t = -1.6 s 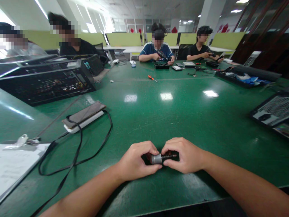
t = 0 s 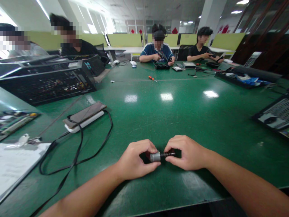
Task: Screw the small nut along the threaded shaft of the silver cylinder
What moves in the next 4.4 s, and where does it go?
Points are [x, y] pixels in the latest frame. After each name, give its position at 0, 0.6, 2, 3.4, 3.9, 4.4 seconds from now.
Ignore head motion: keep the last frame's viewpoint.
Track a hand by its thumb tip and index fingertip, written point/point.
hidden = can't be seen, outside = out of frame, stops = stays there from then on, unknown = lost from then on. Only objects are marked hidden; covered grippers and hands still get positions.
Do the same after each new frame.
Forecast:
silver cylinder with threaded shaft: [158, 157] [158, 157] [157, 155] [156, 156] [156, 155] [154, 143]
small black spring-like nut: [167, 155] [168, 154] [172, 151] [176, 152] [178, 150] [175, 134]
left hand: [159, 162]/[156, 156] [159, 162]/[156, 157] [158, 162]/[155, 156] [158, 161]/[155, 156] [157, 161]/[155, 155] [155, 150]/[153, 143]
right hand: [168, 160]/[166, 157] [169, 159]/[167, 156] [173, 157]/[171, 154] [177, 157]/[175, 154] [178, 155]/[176, 153] [173, 140]/[169, 133]

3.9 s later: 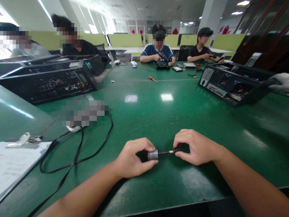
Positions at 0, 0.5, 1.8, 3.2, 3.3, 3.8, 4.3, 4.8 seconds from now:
silver cylinder with threaded shaft: [156, 155] [154, 143] [155, 101] [164, 165] [158, 161] [160, 161] stops
small black spring-like nut: [177, 150] [175, 134] [166, 100] [173, 163] [165, 160] [168, 159] stops
left hand: [157, 160]/[155, 154] [155, 149]/[153, 142] [156, 103]/[156, 98] [165, 172]/[166, 165] [162, 167]/[161, 160] stops
right hand: [178, 155]/[176, 153] [173, 139]/[169, 133] [164, 100]/[165, 98] [175, 144]/[170, 149] [179, 148]/[172, 150] [169, 166]/[167, 159] [168, 165]/[167, 161] [168, 164]/[167, 160]

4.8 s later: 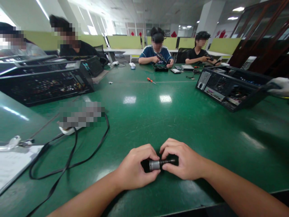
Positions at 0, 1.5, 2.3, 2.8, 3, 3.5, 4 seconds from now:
small black spring-like nut: [165, 162] [165, 161] [166, 160] [167, 160] [167, 160] [170, 159] [172, 159]
right hand: [164, 168]/[164, 164] [167, 166]/[168, 162] [169, 165]/[169, 162] [170, 165]/[170, 161] [170, 164]/[170, 161] [171, 164]/[171, 162] [171, 164]/[173, 161]

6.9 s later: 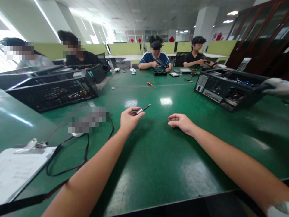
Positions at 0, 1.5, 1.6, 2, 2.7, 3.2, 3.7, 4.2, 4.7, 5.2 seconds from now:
silver cylinder with threaded shaft: [141, 111] [150, 107] [149, 107] [149, 107] [156, 117] [156, 156] [156, 157] stops
small black spring-like nut: [171, 121] hidden [154, 107] [154, 107] [161, 116] [163, 154] [164, 156] stops
left hand: [145, 114]/[141, 110] [152, 110]/[151, 105] [152, 110]/[150, 105] [152, 111]/[150, 106] [157, 120]/[156, 116] [158, 162]/[155, 158] [159, 164]/[156, 158] [159, 166]/[157, 160] stops

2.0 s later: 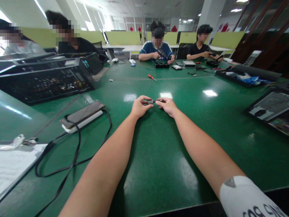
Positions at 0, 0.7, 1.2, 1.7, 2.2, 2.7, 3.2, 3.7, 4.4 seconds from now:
silver cylinder with threaded shaft: [150, 102] [158, 113] [159, 158] [159, 159] [160, 162] [160, 161] stops
small black spring-like nut: [155, 102] [164, 112] [167, 156] [167, 157] [168, 159] [168, 159] [169, 158] stops
left hand: [154, 106]/[151, 100] [159, 117]/[158, 112] [161, 164]/[158, 160] [162, 166]/[159, 160] [162, 168]/[160, 163] [162, 168]/[160, 163] [163, 168]/[159, 163] stops
right hand: [155, 102]/[156, 101] [167, 105]/[167, 98] [177, 156]/[169, 148] [171, 160]/[168, 157] [171, 163]/[169, 159] [168, 166]/[168, 161] [168, 165]/[168, 160] [170, 163]/[171, 160] [172, 162]/[173, 159]

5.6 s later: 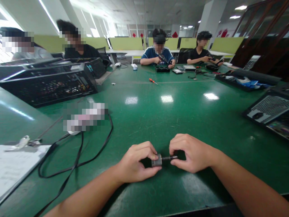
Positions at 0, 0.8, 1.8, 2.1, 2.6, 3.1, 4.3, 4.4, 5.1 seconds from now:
silver cylinder with threaded shaft: [158, 161] [158, 160] [158, 159] [157, 159] [157, 158] [151, 152] [149, 102] [149, 101] [152, 103]
small black spring-like nut: [171, 158] [174, 156] [177, 153] [178, 153] [180, 152] [185, 147] [161, 101] [161, 101] [158, 103]
left hand: [160, 167]/[157, 164] [160, 166]/[156, 163] [158, 166]/[154, 161] [158, 165]/[155, 161] [158, 165]/[154, 161] [152, 160]/[149, 152] [151, 105]/[151, 99] [151, 105]/[151, 98] [154, 107]/[154, 101]
right hand: [173, 163]/[174, 160] [175, 161]/[176, 159] [178, 159]/[178, 156] [178, 159]/[178, 157] [180, 158]/[180, 156] [185, 152]/[182, 152] [160, 101]/[160, 99] [160, 102]/[160, 99] [157, 102]/[158, 103]

